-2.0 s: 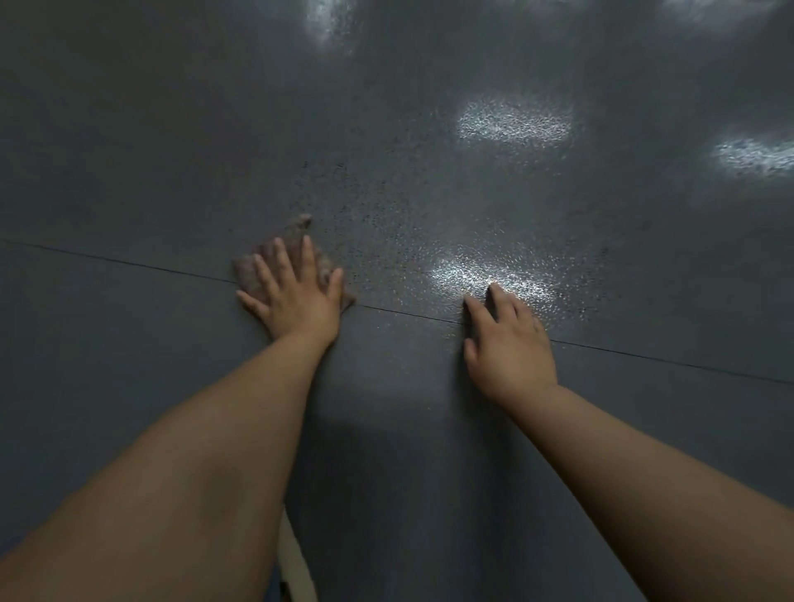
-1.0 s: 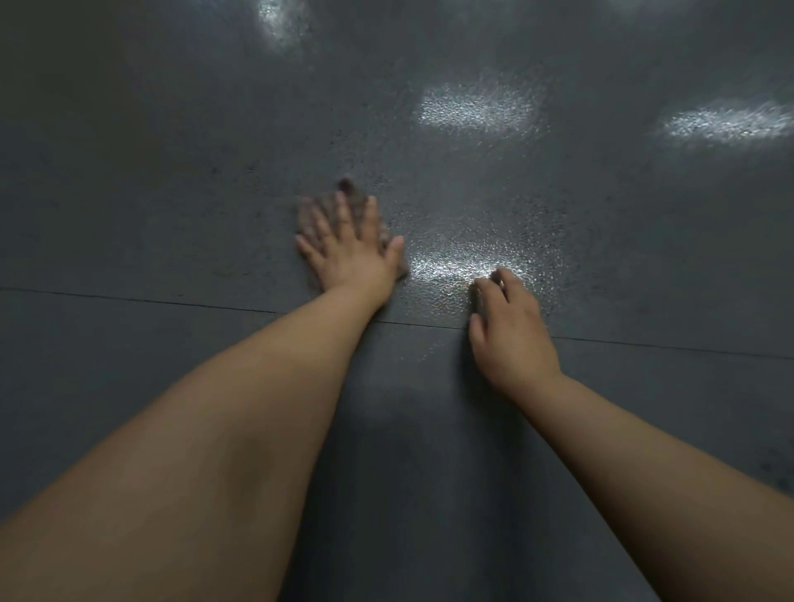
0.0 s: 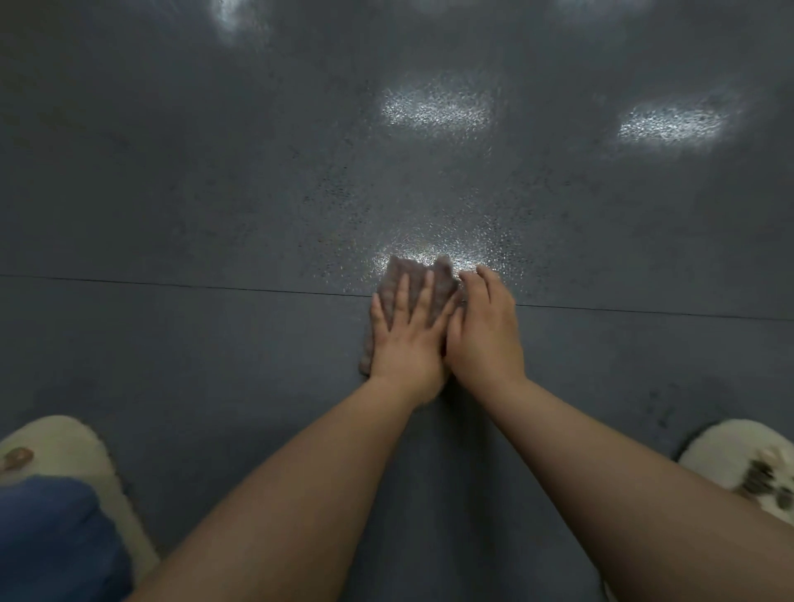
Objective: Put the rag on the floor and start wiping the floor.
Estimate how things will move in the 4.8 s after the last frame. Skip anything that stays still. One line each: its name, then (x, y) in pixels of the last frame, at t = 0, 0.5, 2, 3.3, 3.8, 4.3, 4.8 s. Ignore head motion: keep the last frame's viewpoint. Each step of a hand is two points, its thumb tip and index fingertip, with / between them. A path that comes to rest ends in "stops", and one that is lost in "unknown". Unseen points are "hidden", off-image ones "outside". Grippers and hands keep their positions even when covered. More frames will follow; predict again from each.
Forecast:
brown rag: (409, 313) (416, 312) (460, 277) (601, 293) (510, 288) (573, 282) (730, 313)
left hand: (456, 334)/(457, 278) (369, 316)/(356, 259) (409, 378)/(391, 287) (410, 378)/(390, 287) (402, 347)/(387, 288) (471, 320)/(467, 256) (561, 389)/(579, 294)
right hand: (461, 307)/(464, 276) (372, 324)/(389, 294) (419, 281)/(425, 241) (566, 286)/(586, 251) (478, 298)/(470, 262) (532, 279)/(536, 240) (695, 301)/(720, 274)

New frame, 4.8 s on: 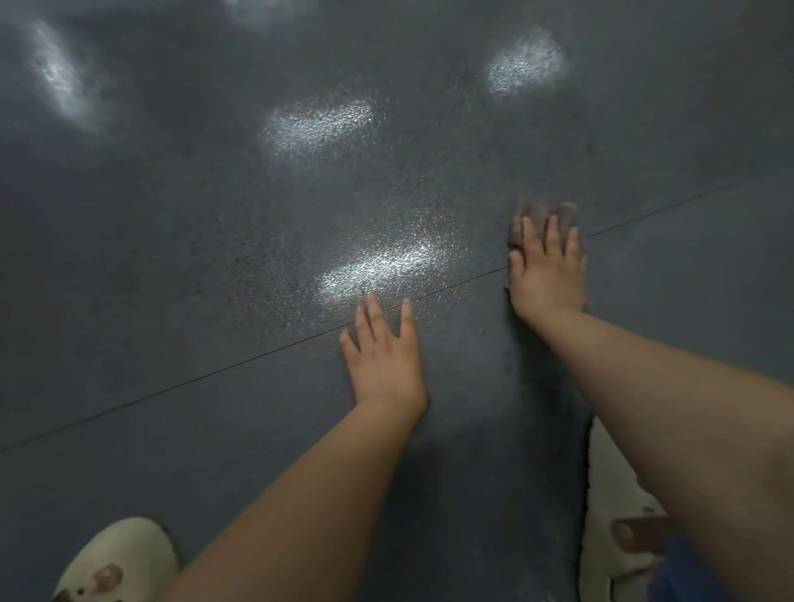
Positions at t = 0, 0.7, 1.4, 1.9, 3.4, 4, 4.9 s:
brown rag: (546, 248) (616, 279) (667, 286) (619, 281) (387, 370) (286, 399) (206, 474)
left hand: (422, 385)/(400, 290) (435, 373)/(423, 293) (448, 388)/(422, 294) (447, 390)/(424, 294) (312, 487)/(272, 391) (242, 487)/(215, 410) (113, 554)/(80, 475)
right hand: (513, 249)/(527, 216) (587, 270)/(612, 243) (634, 269)/(661, 247) (587, 271)/(599, 238) (360, 404)/(349, 368) (250, 436)/(228, 392) (191, 531)/(180, 489)

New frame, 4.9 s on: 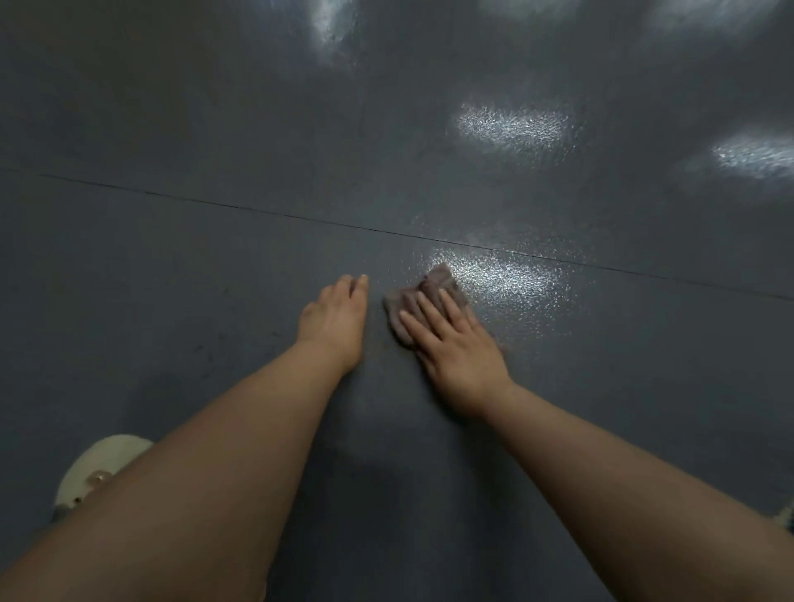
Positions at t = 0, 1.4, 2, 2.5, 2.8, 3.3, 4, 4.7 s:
brown rag: (438, 319) (377, 282) (348, 310) (364, 220) (305, 268) (280, 230) (180, 249) (240, 229)
left hand: (352, 333)/(359, 265) (319, 352)/(299, 260) (256, 343)/(256, 270) (229, 314)/(214, 229) (234, 315)/(224, 233) (235, 316)/(228, 234) (137, 296)/(149, 226) (229, 270)/(229, 233)
right hand: (416, 350)/(405, 320) (349, 294)/(349, 257) (324, 330)/(313, 284) (338, 229)/(341, 186) (291, 293)/(291, 271) (249, 245)/(248, 204) (202, 276)/(231, 278) (243, 248)/(276, 268)

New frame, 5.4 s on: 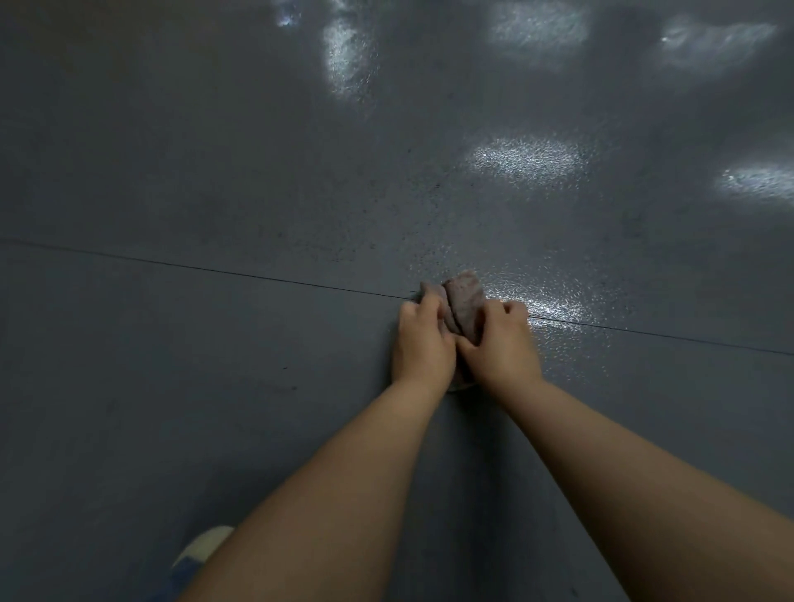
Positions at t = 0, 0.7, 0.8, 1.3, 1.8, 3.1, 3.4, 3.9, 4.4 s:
brown rag: (453, 324) (429, 324) (439, 314) (299, 310) (292, 256) (224, 359) (304, 329) (174, 367) (327, 410)
left hand: (437, 321)/(437, 308) (474, 330)/(466, 285) (480, 328)/(488, 287) (343, 311)/(318, 274) (329, 256)/(314, 220) (259, 336)/(224, 323) (335, 342)/(331, 295) (201, 347)/(159, 338) (366, 418)/(340, 386)
right hand: (450, 332)/(478, 317) (483, 323)/(494, 296) (483, 320)/(500, 291) (410, 323)/(418, 288) (358, 332)/(369, 290) (351, 326)/(357, 290) (350, 325)/(357, 294) (360, 332)/(358, 296) (391, 374)/(394, 335)

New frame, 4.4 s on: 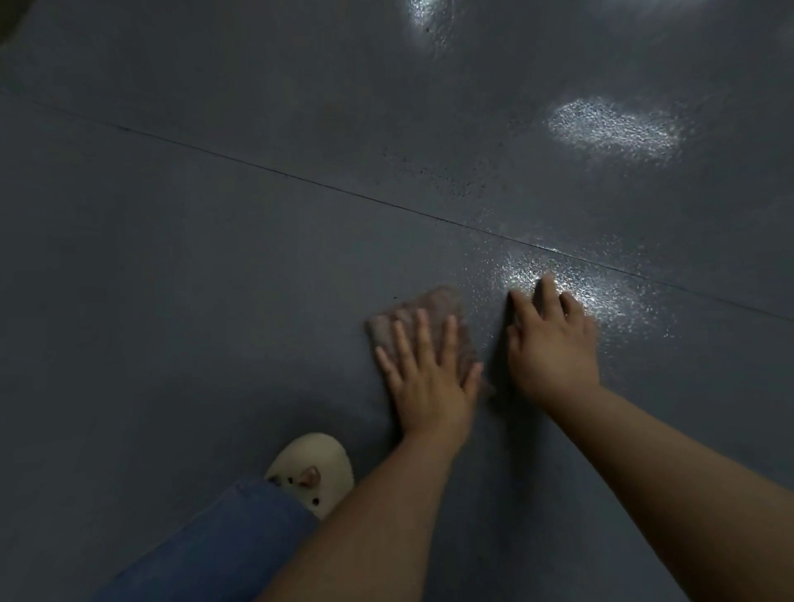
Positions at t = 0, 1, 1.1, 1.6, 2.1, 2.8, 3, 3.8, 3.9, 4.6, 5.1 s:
brown rag: (428, 349) (388, 294) (390, 275) (193, 296) (376, 296) (509, 265) (559, 308) (774, 321) (767, 328) (739, 399) (673, 391)
left hand: (471, 363)/(441, 328) (428, 303)/(411, 252) (425, 287)/(416, 234) (218, 270)/(177, 271) (418, 310)/(401, 256) (558, 278)/(544, 224) (575, 341)/(580, 281) (542, 376)/(528, 311) (539, 380)/(529, 317) (557, 416)/(563, 356) (624, 435)/(632, 385)
right hand: (510, 323)/(515, 284) (484, 334)/(491, 298) (455, 321)/(459, 286) (352, 280)/(352, 245) (416, 283)/(424, 248) (576, 297)/(588, 270) (595, 300)/(598, 282) (744, 298)/(787, 265) (732, 303)/(778, 274) (698, 376)/(727, 335) (643, 393)/(620, 334)

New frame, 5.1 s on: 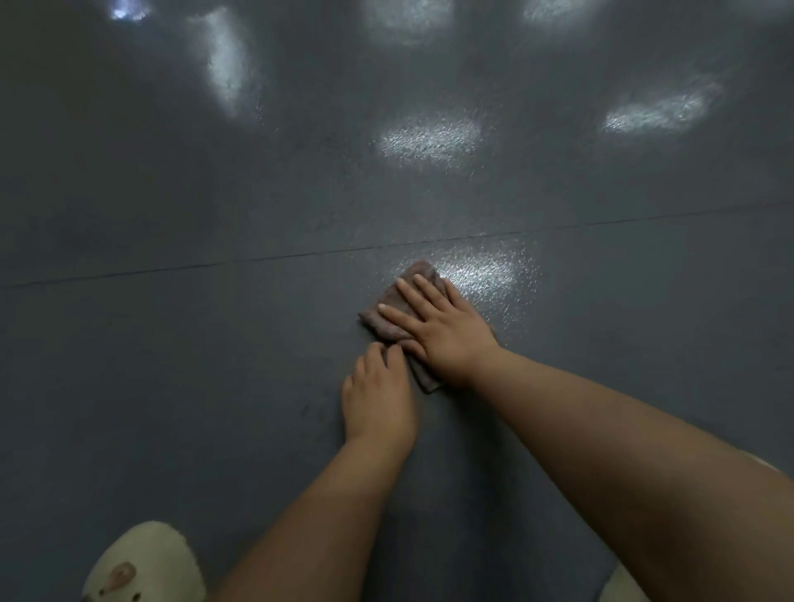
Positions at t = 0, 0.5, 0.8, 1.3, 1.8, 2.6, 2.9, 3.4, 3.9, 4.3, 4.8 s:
brown rag: (424, 324) (559, 305) (473, 302) (591, 260) (570, 296) (645, 301) (762, 312) (686, 301) (781, 271) outside outside
left hand: (406, 376)/(398, 334) (464, 418)/(445, 334) (459, 413)/(444, 337) (452, 400)/(440, 340) (451, 399)/(440, 345) (605, 400)/(587, 325) (617, 420)/(591, 324) (606, 379)/(587, 322) (702, 388)/(695, 308) (757, 384)/(761, 300) (786, 382)/(782, 304)
right hand: (394, 336)/(379, 298) (521, 291)/(544, 260) (436, 313)/(430, 272) (557, 254)/(563, 220) (551, 311)/(527, 277) (631, 320)/(601, 281) (728, 306)/(741, 273) (670, 310)/(632, 274) (743, 277)/(755, 241) outside outside

